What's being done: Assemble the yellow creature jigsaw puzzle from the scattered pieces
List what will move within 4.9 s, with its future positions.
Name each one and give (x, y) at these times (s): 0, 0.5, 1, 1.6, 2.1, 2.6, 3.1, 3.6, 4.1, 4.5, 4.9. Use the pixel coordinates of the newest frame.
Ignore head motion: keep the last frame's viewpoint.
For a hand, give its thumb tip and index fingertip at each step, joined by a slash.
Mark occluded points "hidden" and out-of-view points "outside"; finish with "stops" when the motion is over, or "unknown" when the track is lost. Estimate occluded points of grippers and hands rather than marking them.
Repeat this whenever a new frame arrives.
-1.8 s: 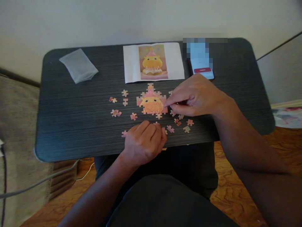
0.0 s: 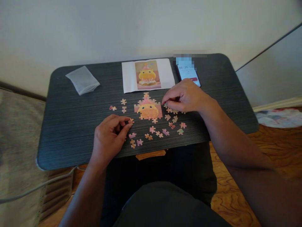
left hand: (130, 124)/(131, 121) (129, 123)/(131, 119) (127, 122)/(129, 119) (117, 100)/(117, 99) (122, 103)/(122, 102) (122, 101)/(123, 102) (123, 103)/(123, 101) (123, 104)/(123, 101) (123, 105)/(124, 101) (122, 105)/(123, 100) (121, 103)/(125, 102)
right hand: (167, 104)/(164, 106) (173, 99)/(169, 101) (182, 88)/(180, 90) (202, 77)/(197, 82) (193, 79)/(190, 80) (202, 68)/(204, 63) (204, 67)/(206, 64) (218, 64)/(218, 65) (219, 65)/(217, 71) stops

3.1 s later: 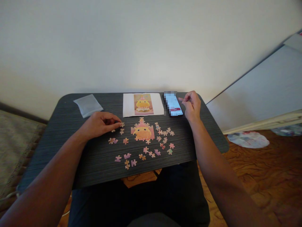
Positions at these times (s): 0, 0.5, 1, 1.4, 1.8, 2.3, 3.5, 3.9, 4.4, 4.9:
right hand: (184, 102)/(185, 101) (192, 102)/(192, 103) (192, 103)/(192, 107) (193, 104)/(192, 106) (192, 104)/(192, 107) (192, 105)/(192, 107) (188, 107)/(189, 109) (183, 108)/(184, 111) (178, 110)/(176, 112) (171, 111)/(172, 113)

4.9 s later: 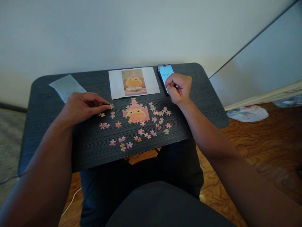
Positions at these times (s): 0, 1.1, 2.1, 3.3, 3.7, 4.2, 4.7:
orange and pink puzzle piece: (118, 125) (118, 125) (118, 125) (118, 125) (119, 124) (124, 122) (127, 121)
left hand: (109, 107)/(109, 104) (110, 108)/(109, 105) (112, 108)/(110, 106) (118, 128)/(120, 123) (120, 127)/(121, 125) (124, 124)/(125, 122) (125, 124)/(126, 121)

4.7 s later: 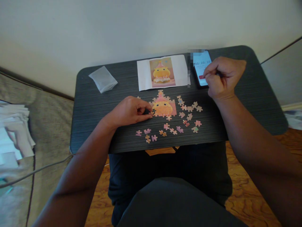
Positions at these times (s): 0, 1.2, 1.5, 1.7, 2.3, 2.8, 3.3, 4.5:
right hand: (207, 77)/(205, 80) (205, 76)/(205, 80) (205, 76)/(205, 80) (206, 76)/(205, 81) (170, 111)/(161, 112) (166, 115)/(159, 115) (165, 115)/(162, 116) (165, 116)/(159, 116)

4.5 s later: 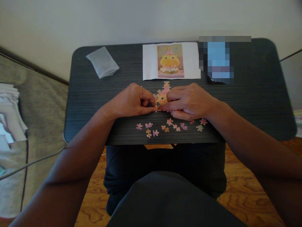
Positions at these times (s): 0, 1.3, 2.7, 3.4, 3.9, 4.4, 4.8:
left hand: (154, 109)/(155, 110) (155, 110)/(155, 109) (139, 101)/(141, 95) (136, 98)/(140, 93) (129, 109)/(132, 103) (134, 110)/(132, 107) unknown
right hand: (169, 110)/(163, 110) (173, 109)/(166, 108) (194, 87)/(185, 92) (192, 87)/(187, 91) (194, 86)/(187, 91) (192, 87)/(187, 90) (186, 99)/(180, 102)

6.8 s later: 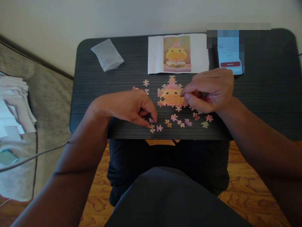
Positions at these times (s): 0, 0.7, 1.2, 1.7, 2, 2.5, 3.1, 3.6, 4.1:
orange-tan puzzle piece: (152, 128) (152, 128) (153, 129) (154, 128) (155, 126) (160, 105) (164, 104) (157, 110) (152, 112)
left hand: (151, 127)/(156, 126) (152, 125)/(154, 130) (152, 126)/(154, 131) (153, 126)/(152, 129) (154, 123)/(153, 125) (158, 106)/(155, 104) (162, 105)/(160, 103) (155, 110)/(153, 110) (150, 111)/(149, 110)
right hand: (185, 96)/(183, 101) (185, 95)/(184, 97) (185, 95)/(185, 97) (184, 96)/(183, 96) (185, 96)/(184, 97) (176, 103)/(175, 101) (168, 108)/(170, 106) (171, 117)/(169, 116) (187, 92)/(187, 93)

